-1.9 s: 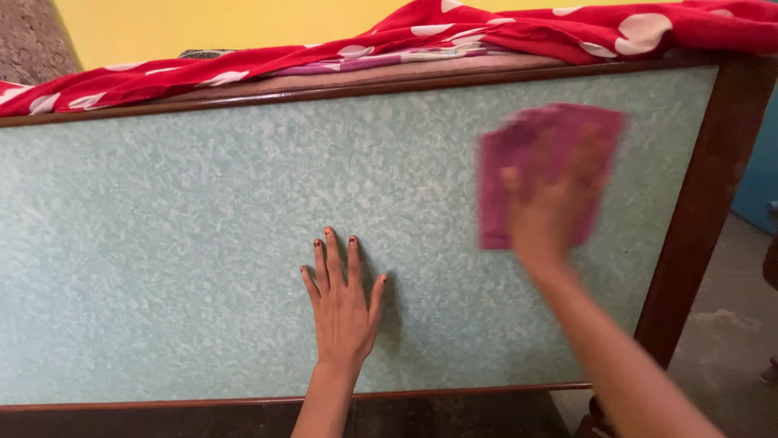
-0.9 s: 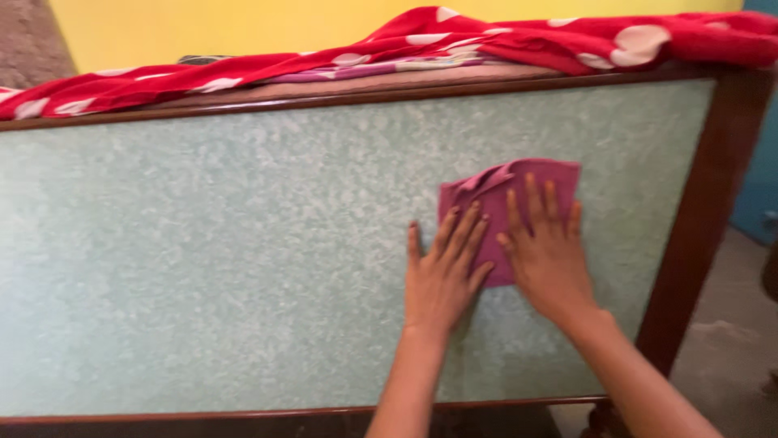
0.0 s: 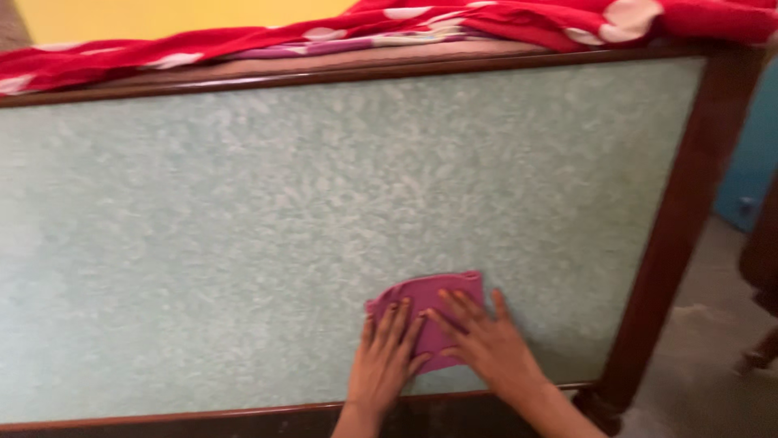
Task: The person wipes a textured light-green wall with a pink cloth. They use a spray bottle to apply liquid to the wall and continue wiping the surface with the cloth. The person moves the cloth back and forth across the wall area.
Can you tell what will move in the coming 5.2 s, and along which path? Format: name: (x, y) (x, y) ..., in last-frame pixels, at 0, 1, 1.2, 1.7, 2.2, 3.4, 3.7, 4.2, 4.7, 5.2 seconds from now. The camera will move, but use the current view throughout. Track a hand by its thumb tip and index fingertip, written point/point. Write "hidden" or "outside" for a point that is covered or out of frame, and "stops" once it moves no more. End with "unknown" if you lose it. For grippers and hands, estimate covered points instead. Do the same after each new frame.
pink cloth: (428, 321) (378, 373) (289, 385) (381, 375) (528, 347) (353, 370) (480, 301) (594, 204) (577, 345) (578, 209)
left hand: (429, 357)/(418, 311) (375, 401)/(365, 357) (295, 420)/(276, 380) (393, 408)/(372, 364) (502, 385)/(513, 340) (359, 398)/(343, 360) (478, 330)/(472, 285) (601, 243)/(593, 184) (556, 381)/(571, 338) (574, 244)/(571, 195)
right hand: (448, 355)/(430, 307) (397, 393)/(378, 353) (311, 401)/(284, 367) (413, 394)/(385, 357) (529, 381)/(525, 328) (379, 388)/(356, 353) (501, 325)/(493, 282) (613, 252)/(613, 204) (602, 399)/(591, 350) (610, 247)/(604, 198)

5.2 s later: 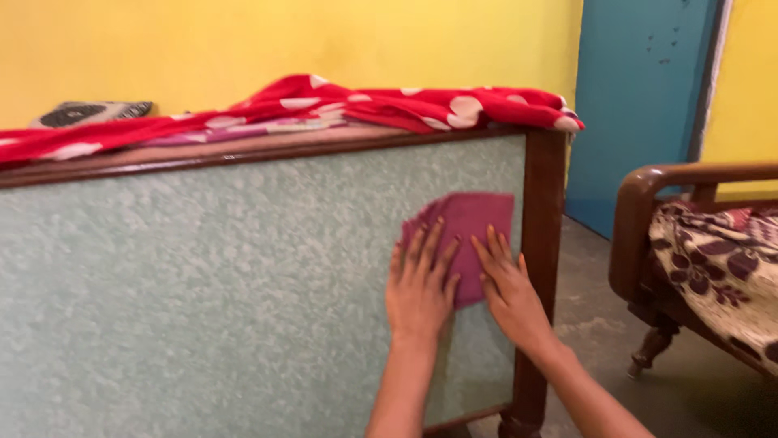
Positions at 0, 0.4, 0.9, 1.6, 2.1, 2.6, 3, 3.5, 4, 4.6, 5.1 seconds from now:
pink cloth: (459, 248) (318, 237) (290, 240) (480, 278) (399, 283) (289, 350) (369, 351) (482, 334) (375, 386) (341, 402) (476, 369)
left hand: (459, 276)/(452, 238) (333, 273)/(308, 227) (322, 274)/(284, 234) (484, 313)/(475, 265) (404, 329)/(392, 275) (319, 381)/(285, 344) (391, 387)/(373, 346) (487, 373)/(485, 329) (378, 422)/(376, 384) (359, 437)/(346, 403) (478, 402)/(484, 367)
right hand: (485, 276)/(476, 239) (346, 274)/(326, 223) (340, 284)/(309, 241) (491, 313)/(489, 265) (420, 325)/(406, 261) (338, 367)/(297, 334) (408, 383)/(385, 332) (512, 367)/(501, 318) (406, 406)/(393, 369) (382, 410)/(360, 385) (528, 390)/(504, 352)

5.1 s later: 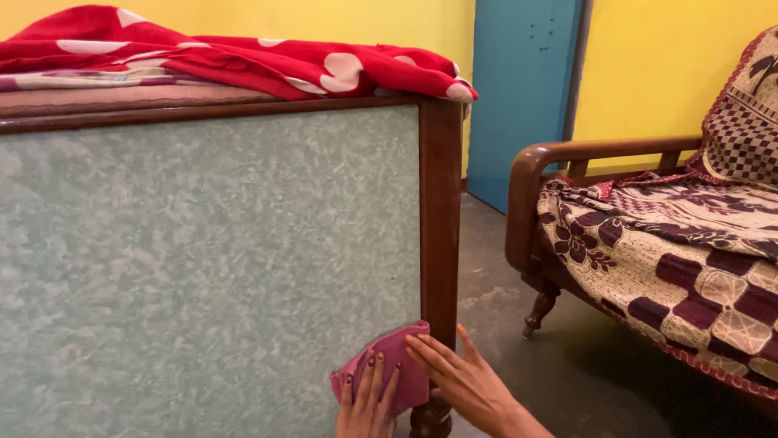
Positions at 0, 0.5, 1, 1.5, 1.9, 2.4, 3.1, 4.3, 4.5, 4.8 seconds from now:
pink cloth: (385, 371) (256, 334) (71, 218) (353, 228) (259, 226) outside (267, 333) outside (191, 437) (333, 354)
left hand: (391, 404)/(395, 366) (295, 376)/(258, 324) (177, 270)/(73, 193) (375, 276)/(359, 203) (282, 288)/(257, 196) (4, 417)/outside (294, 384)/(271, 314) outside outside/(192, 422) (348, 398)/(333, 346)
right hand: (440, 386)/(413, 350) (294, 352)/(272, 303) (174, 273)/(117, 191) (383, 261)/(377, 198) (288, 263)/(271, 185) outside (304, 373)/(295, 304) outside outside/(213, 411) (361, 390)/(350, 335)

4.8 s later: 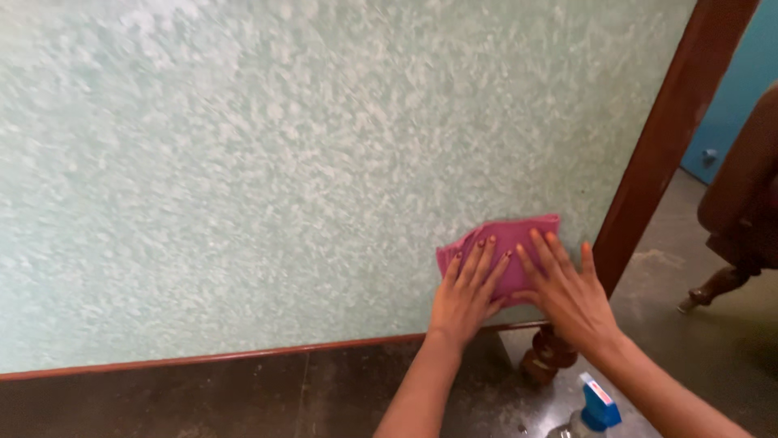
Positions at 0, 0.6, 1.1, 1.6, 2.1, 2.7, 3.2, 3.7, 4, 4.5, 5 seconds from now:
pink cloth: (500, 262) (356, 293) (436, 218) (372, 159) (331, 127) (583, 133) (349, 73) (291, 254) (413, 274) (462, 294) (463, 289)
left hand: (503, 301)/(504, 254) (377, 330)/(361, 282) (467, 259)/(448, 203) (404, 208)/(368, 130) (379, 166)/(326, 95) (581, 194)/(608, 98) (384, 162)/(346, 37) (338, 288)/(290, 230) (446, 324)/(447, 269) (465, 345)/(500, 294) (470, 341)/(495, 282)
right hand: (520, 297)/(522, 249) (393, 319)/(368, 276) (488, 253)/(471, 210) (405, 212)/(404, 136) (392, 187)/(372, 111) (592, 193)/(621, 126) (396, 153)/(391, 64) (371, 292)/(325, 255) (519, 332)/(487, 287) outside/(614, 362) (564, 388)/(562, 358)

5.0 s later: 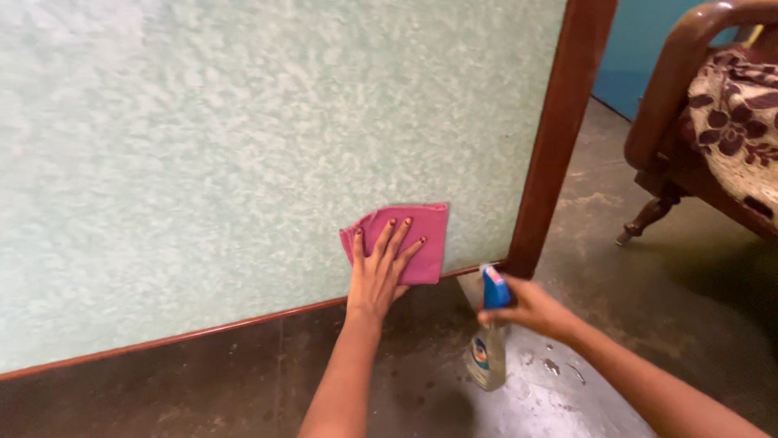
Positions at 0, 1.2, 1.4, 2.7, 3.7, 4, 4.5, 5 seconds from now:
pink cloth: (396, 245) outside outside outside outside outside (125, 297) (96, 165)
clear spray bottle with blue nozzle: (489, 335) outside outside outside outside outside outside outside
left hand: (407, 289)/(421, 235) (71, 204)/outside (57, 203)/outside (43, 105)/outside outside outside (161, 342)/(165, 283) (163, 206)/(119, 131)
right hand: (484, 317)/(486, 293) (144, 199)/(153, 205) (126, 203)/(144, 212) (107, 167)/(105, 175) outside/(3, 336) (50, 325)/(73, 341) (100, 268)/(111, 279) (229, 260)/(229, 259)

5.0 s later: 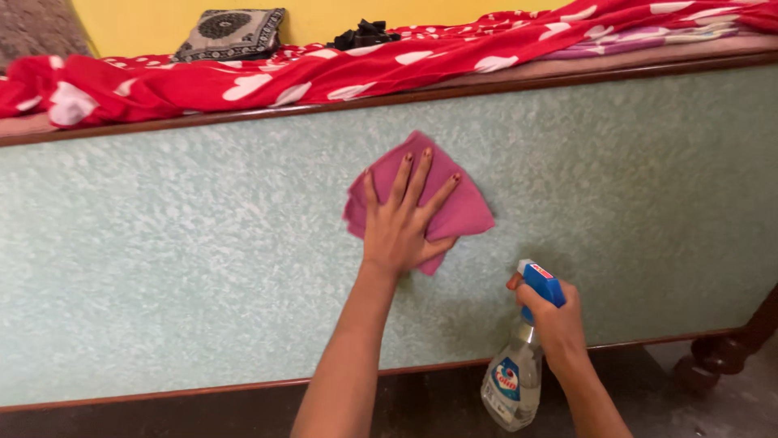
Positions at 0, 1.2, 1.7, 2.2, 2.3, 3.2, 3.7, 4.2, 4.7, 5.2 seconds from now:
pink cloth: (417, 203) (403, 244) (323, 196) (299, 316) (336, 314) (342, 337) (294, 343) (344, 335) (364, 329) (246, 370)
clear spray bottle with blue nozzle: (519, 350) (458, 336) (462, 338) (445, 347) (452, 342) (424, 376) (425, 390) (439, 378) (454, 372) (405, 376)
left hand: (455, 239)/(453, 178) (432, 295)/(448, 235) (372, 231)/(351, 164) (350, 316)/(302, 277) (382, 328)/(353, 282) (379, 366)/(363, 316) (329, 337)/(292, 311) (386, 338)/(357, 299) (389, 361)/(393, 319) (278, 348)/(227, 344)
right hand: (521, 289)/(513, 288) (449, 271)/(450, 269) (456, 277)/(452, 272) (433, 283)/(430, 281) (444, 280)/(441, 278) (404, 320)/(410, 316) (400, 335)/(416, 320) (425, 322)/(434, 317) (440, 317)/(443, 312) (393, 324)/(396, 319)

